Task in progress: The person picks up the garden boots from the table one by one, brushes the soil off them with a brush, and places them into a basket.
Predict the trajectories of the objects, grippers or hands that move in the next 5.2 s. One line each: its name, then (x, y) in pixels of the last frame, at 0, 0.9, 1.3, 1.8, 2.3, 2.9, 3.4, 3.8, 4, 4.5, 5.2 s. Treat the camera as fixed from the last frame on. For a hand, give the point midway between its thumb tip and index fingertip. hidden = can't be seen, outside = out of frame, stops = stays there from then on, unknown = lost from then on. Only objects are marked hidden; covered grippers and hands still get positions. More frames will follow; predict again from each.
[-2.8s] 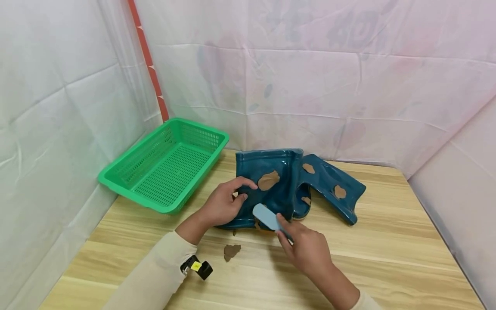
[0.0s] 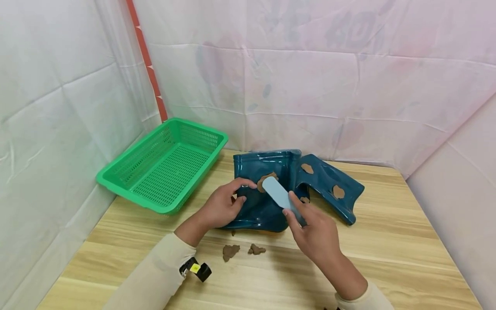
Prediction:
light blue brush: (281, 197) (269, 218) (272, 208) (275, 204) (274, 203) (273, 210) (275, 205) (281, 202) (267, 217) (271, 216) (277, 209)
right hand: (292, 207) (282, 222) (283, 217) (286, 212) (286, 212) (284, 217) (286, 214) (290, 213) (280, 222) (283, 220) (289, 217)

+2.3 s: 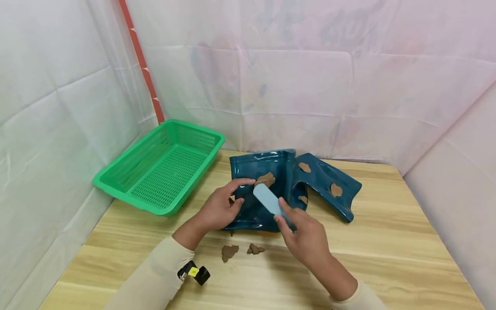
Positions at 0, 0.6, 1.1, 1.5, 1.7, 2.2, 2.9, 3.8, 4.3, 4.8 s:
light blue brush: (271, 203) (270, 210) (272, 205) (278, 202) (264, 217) (268, 216) (274, 209) (275, 205) (282, 197) (282, 197)
right hand: (283, 212) (281, 217) (284, 214) (287, 213) (277, 221) (280, 220) (286, 216) (288, 212) (294, 206) (293, 207)

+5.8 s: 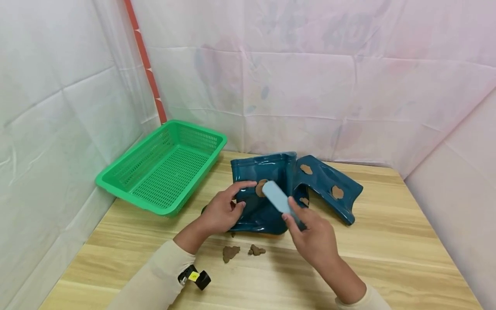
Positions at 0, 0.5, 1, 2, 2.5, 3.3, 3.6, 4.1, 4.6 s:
teal rubber boot: (260, 197) (260, 197) (261, 198) (261, 198) (261, 196) (262, 197) (264, 195) (263, 191) (265, 188)
light blue brush: (281, 201) (281, 201) (282, 201) (283, 200) (276, 216) (276, 244) (280, 239) stops
brown soil clump: (261, 188) (261, 189) (260, 191) (262, 198) (254, 204) (258, 229) (260, 240) stops
left hand: (255, 195) (255, 195) (255, 195) (255, 195) (255, 194) (257, 194) (257, 190) (254, 184) (255, 178)
right hand: (292, 211) (293, 210) (295, 210) (293, 212) (290, 224) (286, 252) (290, 245) stops

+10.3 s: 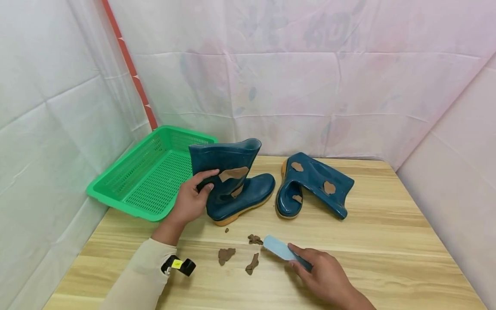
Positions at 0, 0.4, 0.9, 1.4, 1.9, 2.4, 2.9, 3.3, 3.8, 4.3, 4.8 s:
teal rubber boot: (230, 183) (235, 183) (225, 180) (224, 179) (224, 179) (223, 178) stops
light blue brush: (284, 251) (285, 251) (286, 245) (266, 211) (248, 196) (251, 199) (249, 201) (255, 190) (254, 192) (249, 200) (248, 203)
right hand: (293, 257) (294, 257) (296, 251) (277, 215) (258, 203) (261, 204) (257, 208) (263, 197) (261, 198) (257, 206) (257, 207)

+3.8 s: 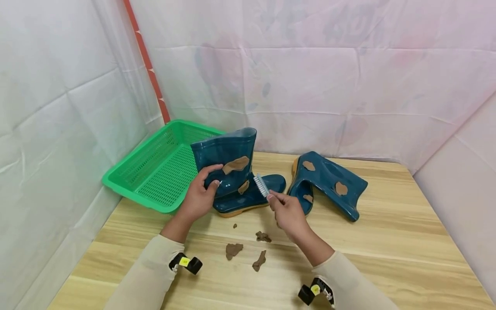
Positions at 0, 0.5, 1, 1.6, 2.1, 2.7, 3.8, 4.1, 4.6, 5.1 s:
light blue brush: (263, 189) (258, 197) (257, 200) (254, 201) (253, 200) (256, 201) (255, 206) (260, 213) (258, 211) (273, 208)
brown soil clump: (243, 187) (241, 186) (242, 185) (242, 186) (241, 185) (243, 186) (241, 201) (243, 202) (242, 204) (255, 216)
right hand: (271, 196) (267, 204) (266, 205) (262, 206) (262, 205) (266, 206) (265, 210) (269, 217) (268, 215) (283, 212)

